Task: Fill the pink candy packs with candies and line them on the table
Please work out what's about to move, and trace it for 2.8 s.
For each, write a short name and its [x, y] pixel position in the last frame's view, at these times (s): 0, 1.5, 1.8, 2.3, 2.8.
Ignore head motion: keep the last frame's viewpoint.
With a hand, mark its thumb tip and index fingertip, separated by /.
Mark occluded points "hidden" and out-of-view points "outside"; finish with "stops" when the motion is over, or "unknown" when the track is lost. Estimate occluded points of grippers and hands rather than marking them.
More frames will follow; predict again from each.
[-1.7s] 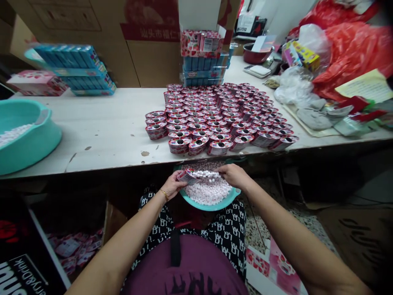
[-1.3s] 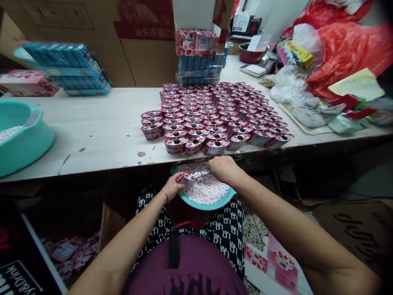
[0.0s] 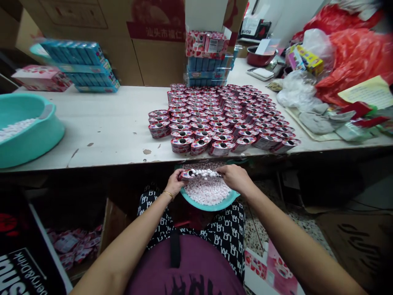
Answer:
metal candy scoop: [208, 173] hidden [211, 188] stops
left hand: [189, 182]/[186, 171] [145, 160]/[132, 148] [132, 213]/[129, 205] [154, 163]/[152, 170] [143, 207]/[141, 213]

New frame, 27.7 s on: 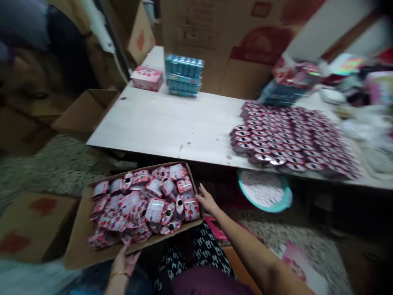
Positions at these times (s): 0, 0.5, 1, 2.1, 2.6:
teal basin full of candies: [264, 189] [264, 189] [268, 186] [271, 179] [271, 179]
cardboard box of pink packs: [138, 211] [158, 187] [181, 159] hidden hidden
orange-brown stool: [241, 269] [279, 277] hidden hidden hidden
cluster of upright pink candy packs: [292, 139] [292, 139] [292, 139] [287, 136] [280, 139]
right hand: [197, 197]/[198, 185] [281, 280]/[282, 283] [293, 189]/[301, 191] unknown

